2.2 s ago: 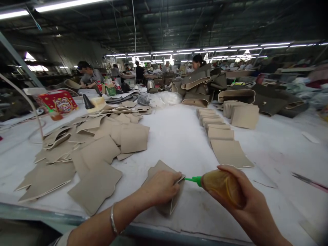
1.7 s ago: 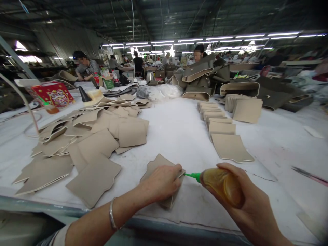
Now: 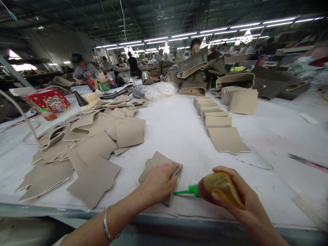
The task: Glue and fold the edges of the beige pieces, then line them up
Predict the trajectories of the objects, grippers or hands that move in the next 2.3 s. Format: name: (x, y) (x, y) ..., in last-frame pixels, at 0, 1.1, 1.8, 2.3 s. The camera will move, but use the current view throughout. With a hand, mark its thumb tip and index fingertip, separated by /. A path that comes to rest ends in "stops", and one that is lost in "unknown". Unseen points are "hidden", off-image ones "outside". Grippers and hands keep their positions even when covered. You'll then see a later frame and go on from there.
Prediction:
glue bottle with green nozzle: (218, 189) (220, 185) (219, 178) (222, 180)
right hand: (215, 186)/(217, 171) (215, 187)/(220, 172) (215, 180)/(220, 166) (217, 179)/(223, 164)

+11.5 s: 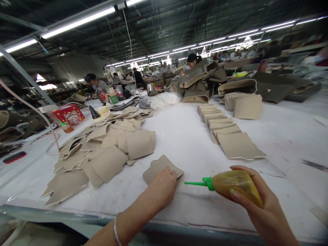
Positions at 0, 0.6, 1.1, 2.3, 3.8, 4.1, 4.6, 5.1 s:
glue bottle with green nozzle: (233, 187) (215, 180) (216, 182) (217, 187) (216, 191) (218, 192) (221, 185) (214, 206)
left hand: (169, 184)/(174, 181) (174, 179)/(183, 177) (176, 180)/(182, 179) (177, 181)/(184, 176) (177, 180)/(185, 173) (178, 180)/(185, 173) (177, 180)/(185, 173) (177, 180)/(183, 171)
right hand: (230, 186)/(232, 170) (208, 182)/(212, 164) (212, 184)/(212, 167) (211, 188)/(215, 174) (211, 192)/(215, 175) (212, 190)/(217, 174) (215, 187)/(221, 172) (211, 205)/(213, 187)

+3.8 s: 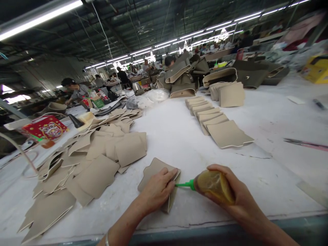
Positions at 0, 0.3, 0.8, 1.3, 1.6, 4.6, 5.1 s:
glue bottle with green nozzle: (212, 186) (214, 186) (216, 178) (212, 202) (210, 202) hidden hidden
beige leather piece: (159, 182) (159, 183) (160, 182) (160, 183) (160, 183) (234, 138) (234, 138)
beige leather piece: (130, 149) (130, 149) (130, 149) (130, 149) (130, 149) (118, 159) (161, 170)
left hand: (173, 181)/(180, 171) (174, 180)/(181, 171) (173, 181)/(180, 171) (173, 181)/(178, 169) (173, 181)/(179, 170) (132, 168)/(133, 149) (158, 176)/(148, 164)
right hand: (207, 187)/(209, 170) (208, 185)/(211, 168) (211, 181)/(215, 165) (209, 201)/(209, 181) (207, 200)/(209, 182) unknown

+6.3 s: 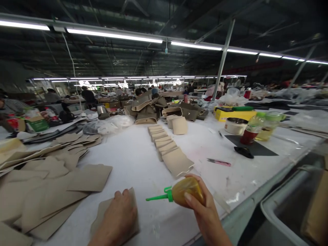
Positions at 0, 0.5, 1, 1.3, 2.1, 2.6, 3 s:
glue bottle with green nozzle: (186, 193) (195, 193) (187, 192) (166, 199) (163, 200) (163, 198) (165, 198)
beige leather piece: (114, 215) (108, 212) (113, 223) (114, 226) (115, 224) (115, 226) (114, 227)
left hand: (129, 207)/(127, 200) (127, 204)/(130, 197) (125, 213)/(135, 209) (129, 219)/(139, 208) (130, 221)/(137, 216) (130, 218)/(138, 212) (128, 220)/(138, 209)
right hand: (186, 191)/(187, 177) (197, 191)/(196, 178) (185, 193)/(187, 176) (161, 200)/(166, 182) (157, 205)/(160, 185) (158, 200)/(163, 184) (159, 201)/(164, 185)

